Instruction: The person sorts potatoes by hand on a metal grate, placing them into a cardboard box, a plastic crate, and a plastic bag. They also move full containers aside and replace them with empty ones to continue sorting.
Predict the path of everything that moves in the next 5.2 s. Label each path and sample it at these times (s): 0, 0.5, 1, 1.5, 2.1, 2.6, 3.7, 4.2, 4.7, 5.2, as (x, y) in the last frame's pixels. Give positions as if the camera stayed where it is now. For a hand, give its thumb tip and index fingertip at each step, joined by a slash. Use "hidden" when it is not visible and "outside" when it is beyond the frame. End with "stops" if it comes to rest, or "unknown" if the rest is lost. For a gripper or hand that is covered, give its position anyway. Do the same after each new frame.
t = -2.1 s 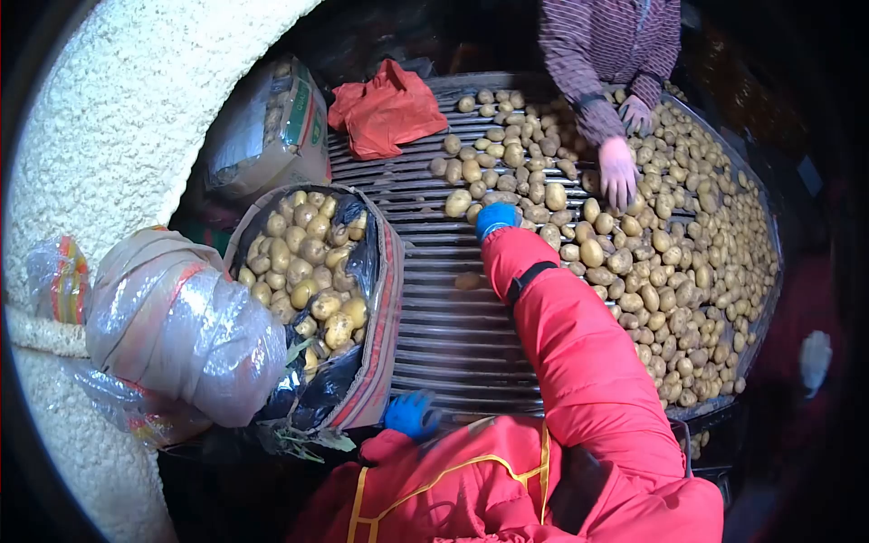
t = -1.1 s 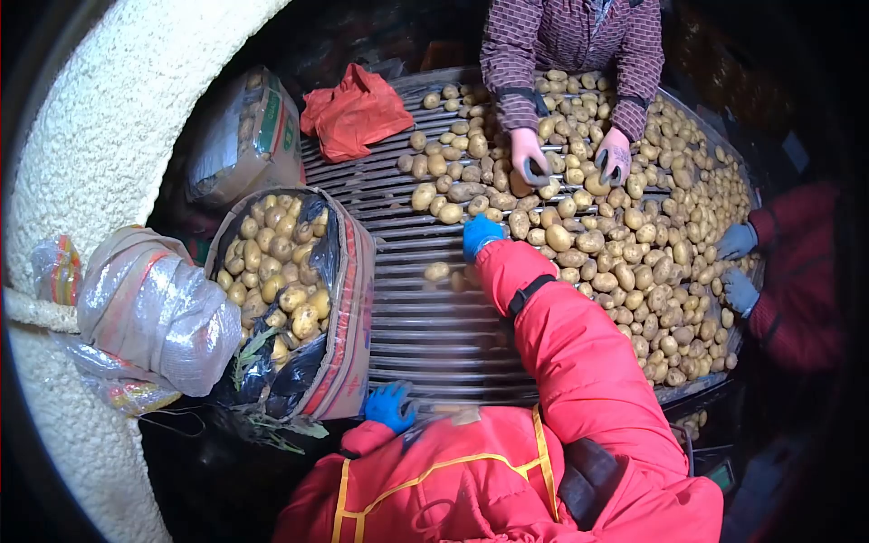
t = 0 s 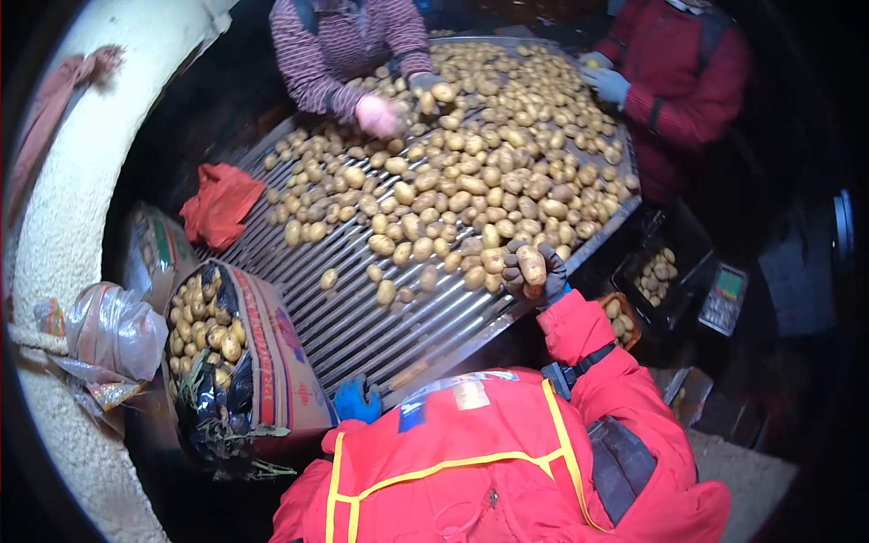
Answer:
oblong tan potato: (532, 266) (536, 337) (602, 340) hidden hidden hidden hidden hidden hidden hidden
left hand: (376, 385)/(363, 371) (508, 362)/(519, 331) (476, 285)/(501, 287) (423, 277)/(438, 279) (368, 341)/(368, 332) (371, 390)/(356, 377) (370, 388)/(353, 376) (368, 386)/(354, 375) (369, 364)/(356, 352) (414, 240)/(413, 221)
right hand: (539, 246)/(511, 248) (540, 310)/(511, 322) (618, 333)/(601, 332) (688, 421)/(684, 418) (615, 282)/(617, 273) (537, 184)/(558, 172) (491, 167)/(492, 152) (418, 181)/(415, 179) (423, 212)/(414, 203) (428, 215)/(425, 213)

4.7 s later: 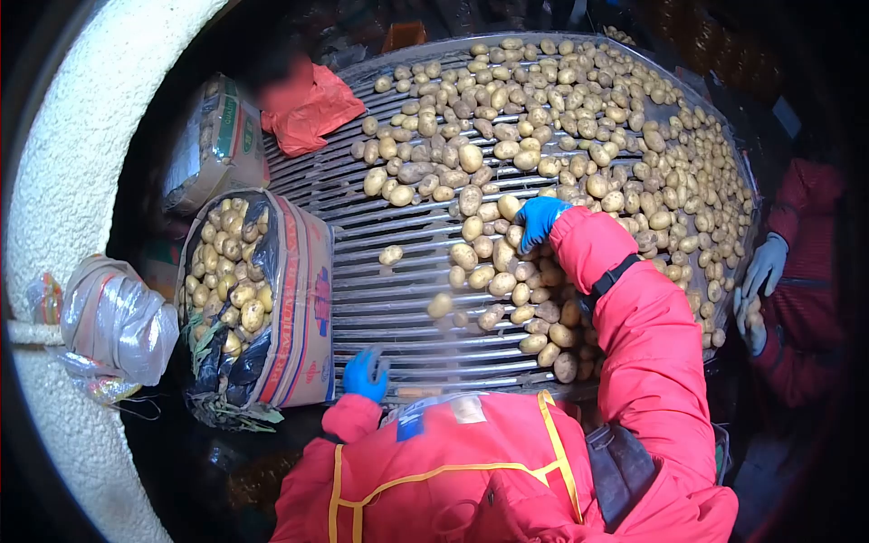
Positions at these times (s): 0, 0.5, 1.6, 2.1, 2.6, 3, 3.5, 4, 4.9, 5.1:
handful of potatoes: hidden (524, 252) (568, 235) (592, 239) (606, 217) (596, 180) (559, 209) (527, 249) (531, 265) (535, 262)
handful of large yellow potatoes: hidden hidden hidden hidden (489, 239) (496, 280) (495, 287) (491, 262) (502, 264) (510, 265)
left hand: (389, 364)/(382, 346) (500, 276)/(510, 254) (504, 217)/(501, 217) (530, 220)/(509, 200) (494, 247)/(495, 230) (499, 286)/(503, 266) (503, 286)/(501, 281) (497, 256)/(499, 250) (508, 254)/(520, 249) (516, 253)/(529, 251)
right hand: (525, 253)/(521, 230) (530, 263)/(527, 250) (577, 214)/(560, 231) (614, 230)/(597, 246) (620, 209)/(607, 217) (589, 185)/(595, 167) (556, 226)/(554, 196) (517, 247)/(514, 233) (525, 246)/(527, 239) (521, 268)/(545, 254)

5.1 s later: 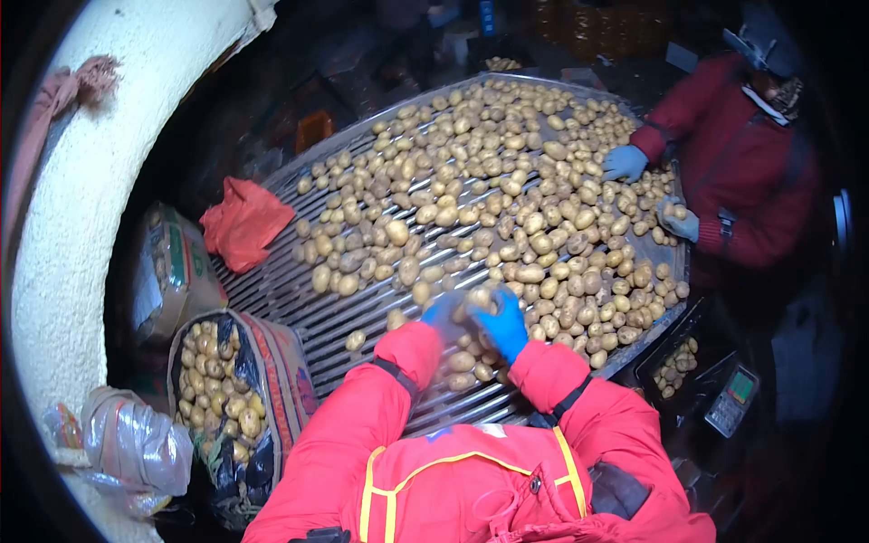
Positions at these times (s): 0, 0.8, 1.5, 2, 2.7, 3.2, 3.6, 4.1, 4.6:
handful of potatoes: (481, 303) (499, 333) (603, 468) (602, 430) hidden hidden hidden hidden hidden
handful of large yellow potatoes: (460, 314) (464, 338) (547, 436) (559, 447) (564, 454) (590, 459) hidden hidden hidden
left hand: (462, 301)/(473, 295) (467, 316)/(493, 309) (550, 428)/(568, 411) (565, 431)/(573, 428) (572, 436)/(575, 432) (593, 463)/(601, 452) (583, 444)/(588, 436) (577, 441)/(579, 436) (608, 448)/(610, 442)
right hand: (468, 313)/(487, 293) (488, 351)/(490, 317) (633, 465)/(608, 445) (613, 431)/(617, 430) (601, 448)/(612, 437) (598, 451)/(589, 441) (627, 434)/(638, 430) (627, 432)/(646, 425) (590, 441)/(588, 427)

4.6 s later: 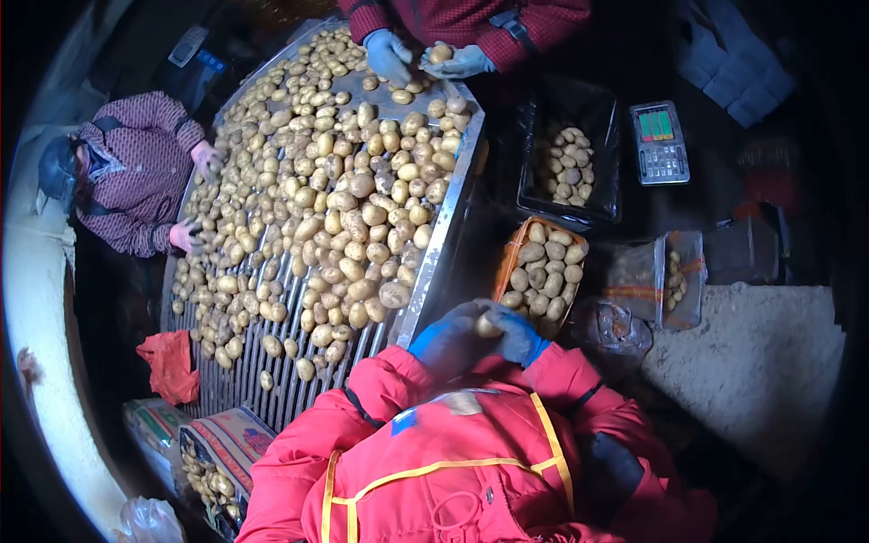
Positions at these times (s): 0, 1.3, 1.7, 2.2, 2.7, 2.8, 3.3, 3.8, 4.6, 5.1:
rough dark brown potato: hidden hidden hidden hidden hidden hidden hidden (234, 338) (234, 343) (423, 236)
smooth oval yellow potato: hidden hidden hidden hidden hidden hidden hidden (245, 323) (252, 332) (463, 255)
left hand: (470, 321)/(486, 308) (349, 459)/(336, 452) (349, 455)/(333, 448) (352, 452)/(337, 445) (354, 454)/(338, 447) (351, 454)/(337, 447) (347, 453)/(335, 448) (346, 455)/(333, 450) (348, 455)/(335, 451) (342, 447)/(335, 444)
right hand: (496, 313)/(485, 300) (347, 223)/(328, 203) (248, 281)/(237, 267) (228, 369)/(214, 363) (240, 360)/(231, 361) (240, 353)/(235, 353) (223, 337)/(219, 326) (234, 342)/(240, 335) (224, 321)/(234, 340) (431, 209)/(419, 237)

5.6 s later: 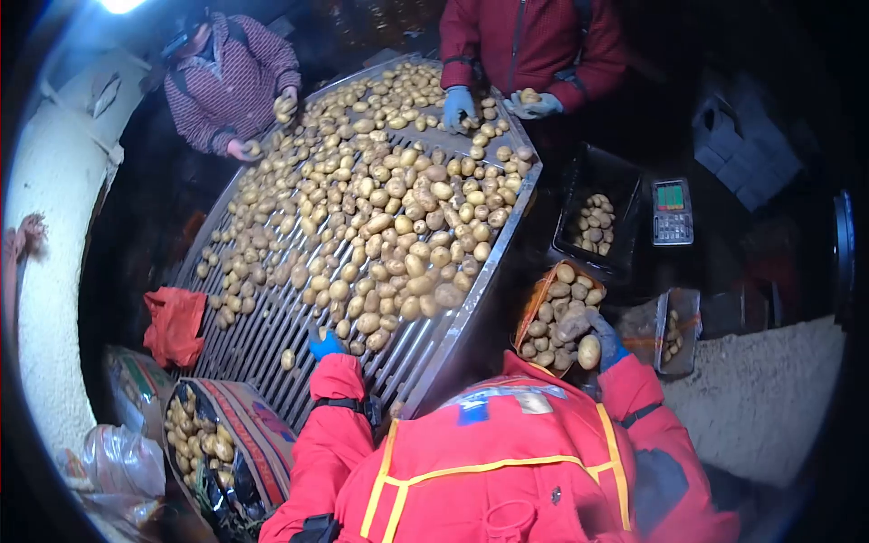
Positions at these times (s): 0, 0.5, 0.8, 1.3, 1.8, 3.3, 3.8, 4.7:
rough dark brown potato: (573, 326) (603, 370) (613, 374) (638, 358) (629, 340) hidden hidden hidden
smooth oval yellow potato: (589, 352) (608, 400) (618, 403) (641, 388) (638, 371) (647, 381) (616, 364) (576, 306)
left hand: (328, 330)/(315, 323) (437, 269)/(423, 251) (440, 286)/(432, 264) (403, 290)/(407, 290) (444, 322)/(465, 309) (418, 351)/(419, 319) (442, 321)/(433, 287) (564, 302)/(564, 281)
right hand: (592, 308)/(573, 322) (625, 363)/(603, 367) (634, 367)/(612, 368) (655, 356)/(635, 354) (650, 332)/(624, 336) (646, 374)/(645, 365) (619, 356)/(611, 350) (574, 315)/(579, 304)

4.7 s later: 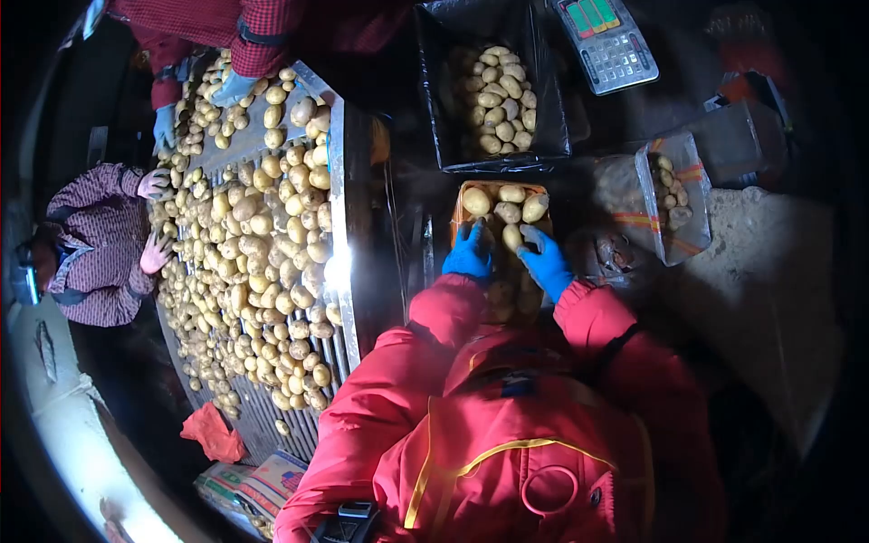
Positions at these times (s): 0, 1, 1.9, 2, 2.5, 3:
orange plastic crate: (501, 247) (501, 247) (501, 247) (501, 247) (501, 256) (500, 266)
left hand: (491, 249)/(480, 218) (454, 269)/(456, 254) (509, 266)/(489, 229) (508, 256)/(486, 218) (520, 193)/(505, 175) (516, 222)/(506, 200)
right hand: (514, 256)/(519, 231) (508, 273)/(512, 253) (527, 258)/(535, 254) (543, 236)/(547, 232) (548, 193)/(548, 190) (541, 212)/(537, 220)

